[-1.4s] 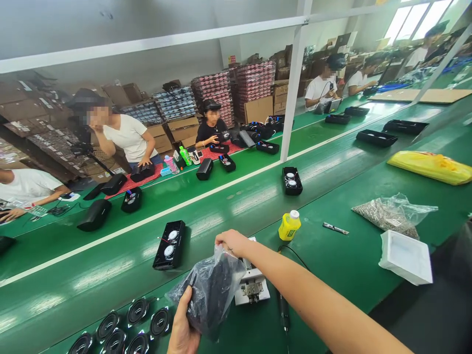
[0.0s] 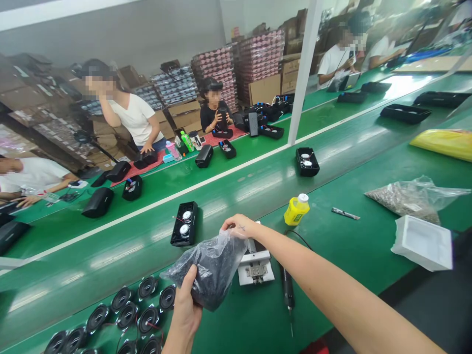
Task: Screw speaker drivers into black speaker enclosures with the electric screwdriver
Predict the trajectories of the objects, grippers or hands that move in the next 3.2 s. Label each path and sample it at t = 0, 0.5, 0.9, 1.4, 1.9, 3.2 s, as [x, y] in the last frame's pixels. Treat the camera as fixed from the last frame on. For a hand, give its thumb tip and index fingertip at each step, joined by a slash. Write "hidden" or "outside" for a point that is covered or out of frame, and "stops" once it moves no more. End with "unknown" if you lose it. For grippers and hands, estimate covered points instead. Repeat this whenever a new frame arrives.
left hand: [195, 266]/[194, 259] [194, 265]/[192, 256] [192, 264]/[191, 255] [192, 263]/[192, 254] [196, 259]/[196, 251] [201, 261]/[209, 256]
right hand: [220, 235]/[222, 233] [218, 235]/[222, 233] [218, 233]/[223, 232] [219, 231]/[222, 230] [221, 230]/[224, 229] [208, 240]/[213, 239]

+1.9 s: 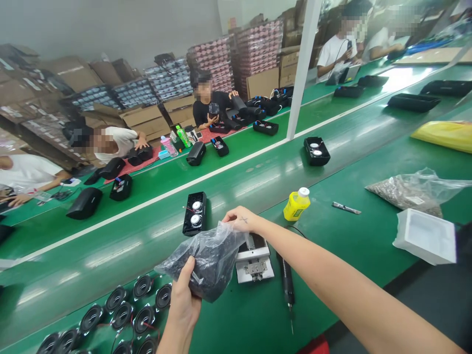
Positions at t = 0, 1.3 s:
left hand: [192, 258]/[191, 250] [198, 260]/[207, 254]
right hand: [218, 227]/[221, 226] [204, 238]/[210, 237]

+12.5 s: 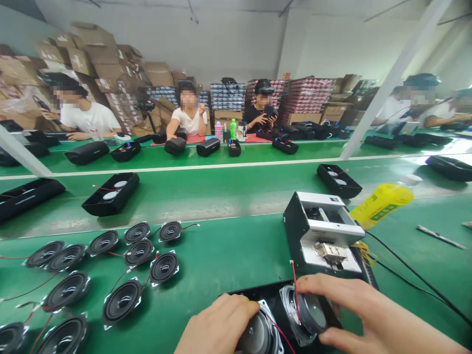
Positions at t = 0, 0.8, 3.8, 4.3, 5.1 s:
black electric screwdriver: [365, 270] [365, 270] outside [450, 263] outside
black speaker enclosure: [277, 317] [277, 328] [272, 324] [278, 329] [278, 323]
round speaker driver with wire: [306, 311] [293, 312] [290, 317] [293, 315] [294, 315]
right hand: [323, 318]/[294, 286] [297, 322]/[286, 303] outside/[448, 237] outside/[427, 232] outside/[403, 209]

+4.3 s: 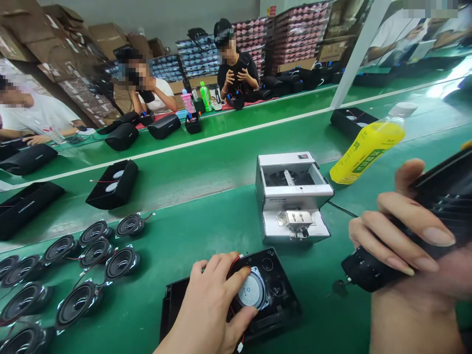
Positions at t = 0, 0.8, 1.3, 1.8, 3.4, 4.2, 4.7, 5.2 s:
black electric screwdriver: [420, 221] outside [436, 138] [458, 147] [266, 206] outside outside outside
left hand: [250, 302]/[251, 271] [245, 312]/[249, 273] [235, 318]/[245, 282] [225, 318]/[245, 284] [227, 316]/[246, 283] unknown

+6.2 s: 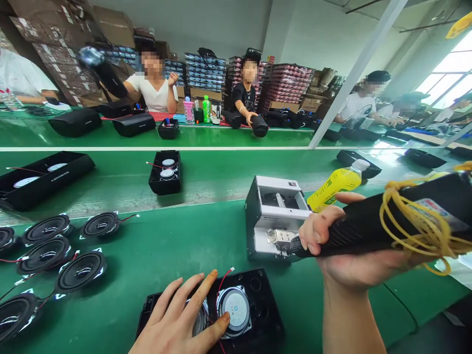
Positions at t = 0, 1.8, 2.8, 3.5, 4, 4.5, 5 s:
black electric screwdriver: [395, 220] hidden [211, 240] [204, 258] [224, 247] [268, 266] [289, 228]
left hand: [206, 327]/[228, 312] outside/[227, 312] outside/[226, 307] outside/[226, 307] [192, 327]/[202, 310] [226, 309]/[220, 297] [215, 312]/[213, 304]

